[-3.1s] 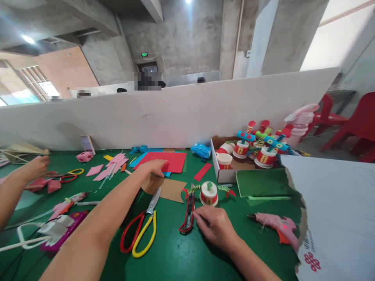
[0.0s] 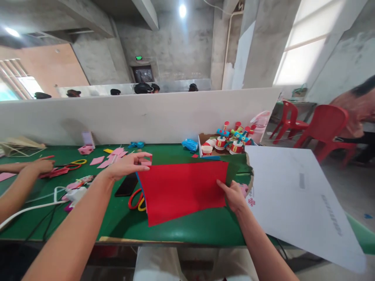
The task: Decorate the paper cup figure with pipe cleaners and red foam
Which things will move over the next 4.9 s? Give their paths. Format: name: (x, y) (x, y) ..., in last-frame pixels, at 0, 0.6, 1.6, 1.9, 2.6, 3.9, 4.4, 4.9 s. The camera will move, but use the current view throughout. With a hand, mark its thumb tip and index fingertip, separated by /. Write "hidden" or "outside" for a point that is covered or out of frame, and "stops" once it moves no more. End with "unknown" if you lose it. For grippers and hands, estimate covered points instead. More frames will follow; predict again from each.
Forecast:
stack of colored sheets with red top: (183, 190) (187, 182) (187, 181) (188, 177) (187, 179) (191, 184) (186, 195) (179, 207)
left hand: (151, 169)/(155, 163) (159, 183)/(159, 175) (160, 180)/(162, 173) (161, 178)/(162, 172) (161, 180)/(162, 173) (154, 179)/(167, 183) (153, 195)/(158, 188) (157, 200)/(161, 197)
right hand: (216, 179)/(214, 176) (219, 178)/(217, 175) (213, 178)/(215, 173) (215, 177)/(216, 175) (211, 179)/(211, 175) (219, 171)/(216, 172) (217, 187)/(210, 180) (155, 221)/(155, 215)

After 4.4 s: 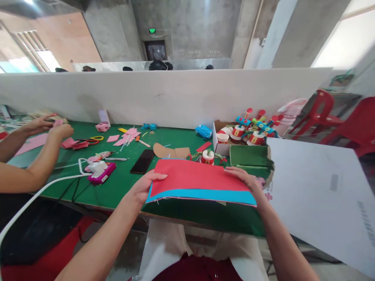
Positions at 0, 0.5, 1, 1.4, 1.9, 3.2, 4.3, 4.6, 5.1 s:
stack of colored sheets with red top: (200, 182) (195, 193) (195, 193) (193, 192) (193, 189) (187, 185) (192, 207) (193, 211) (191, 211)
large green paper sheet: hidden hidden hidden hidden hidden hidden hidden (206, 241) (209, 234)
left hand: (168, 177)/(173, 171) (171, 183)/(176, 180) (172, 186)/(174, 181) (171, 185)/(177, 179) (171, 184)/(177, 179) (171, 181)/(177, 177) (211, 225)/(210, 221) (214, 228)/(207, 217) (203, 210)/(197, 213)
right hand: (234, 178)/(226, 171) (173, 203)/(172, 197) (173, 197)/(173, 205) (186, 182)/(187, 191) (187, 245)/(189, 236) (192, 203)/(179, 186) (226, 210)/(222, 195) (224, 210)/(222, 200) (239, 205)/(237, 208)

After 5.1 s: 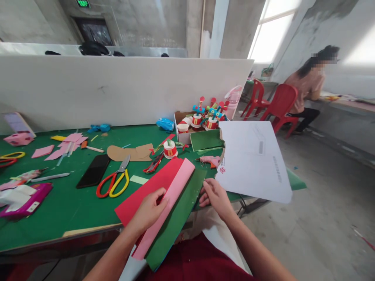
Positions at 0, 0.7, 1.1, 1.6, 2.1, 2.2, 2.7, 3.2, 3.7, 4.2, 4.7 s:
large green paper sheet: (178, 216) (178, 216) (177, 217) (178, 217) (178, 217) (178, 217) (178, 214) (179, 212) (174, 213) (169, 214) (172, 214)
right hand: (199, 182)/(201, 185) (193, 191)/(200, 204) (191, 192)/(199, 201) (196, 186)/(202, 200) (195, 193)/(200, 204) (194, 193)/(200, 206) (186, 190)/(192, 198) (184, 190)/(191, 198) (183, 189)/(190, 196) (174, 183)/(180, 190) (182, 186)/(182, 189)

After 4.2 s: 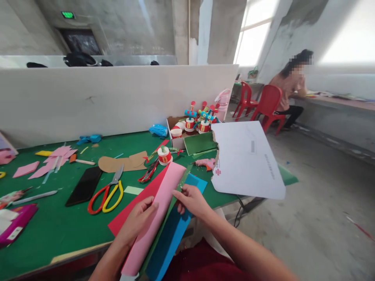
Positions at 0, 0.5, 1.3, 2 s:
stack of colored sheets with red top: (149, 215) (150, 213) (143, 207) (163, 207)
large green paper sheet: (167, 222) (170, 222) (220, 191) (273, 158)
left hand: (163, 201)/(157, 207) (162, 202)/(158, 206) (154, 212)/(160, 207) (175, 229)/(172, 227)
right hand: (170, 190)/(177, 196) (178, 192)/(179, 195) unknown

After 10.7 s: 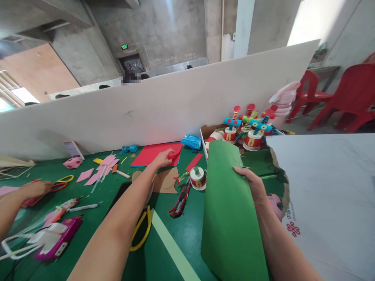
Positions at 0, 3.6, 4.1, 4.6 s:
large green paper sheet: (230, 215) hidden (211, 222) (218, 203)
torn white cardboard sheet: (334, 203) outside (282, 2) (131, 127)
left hand: (170, 161)/(174, 155) (307, 179)/(297, 173) (183, 75)/(177, 72) (99, 130)/(102, 125)

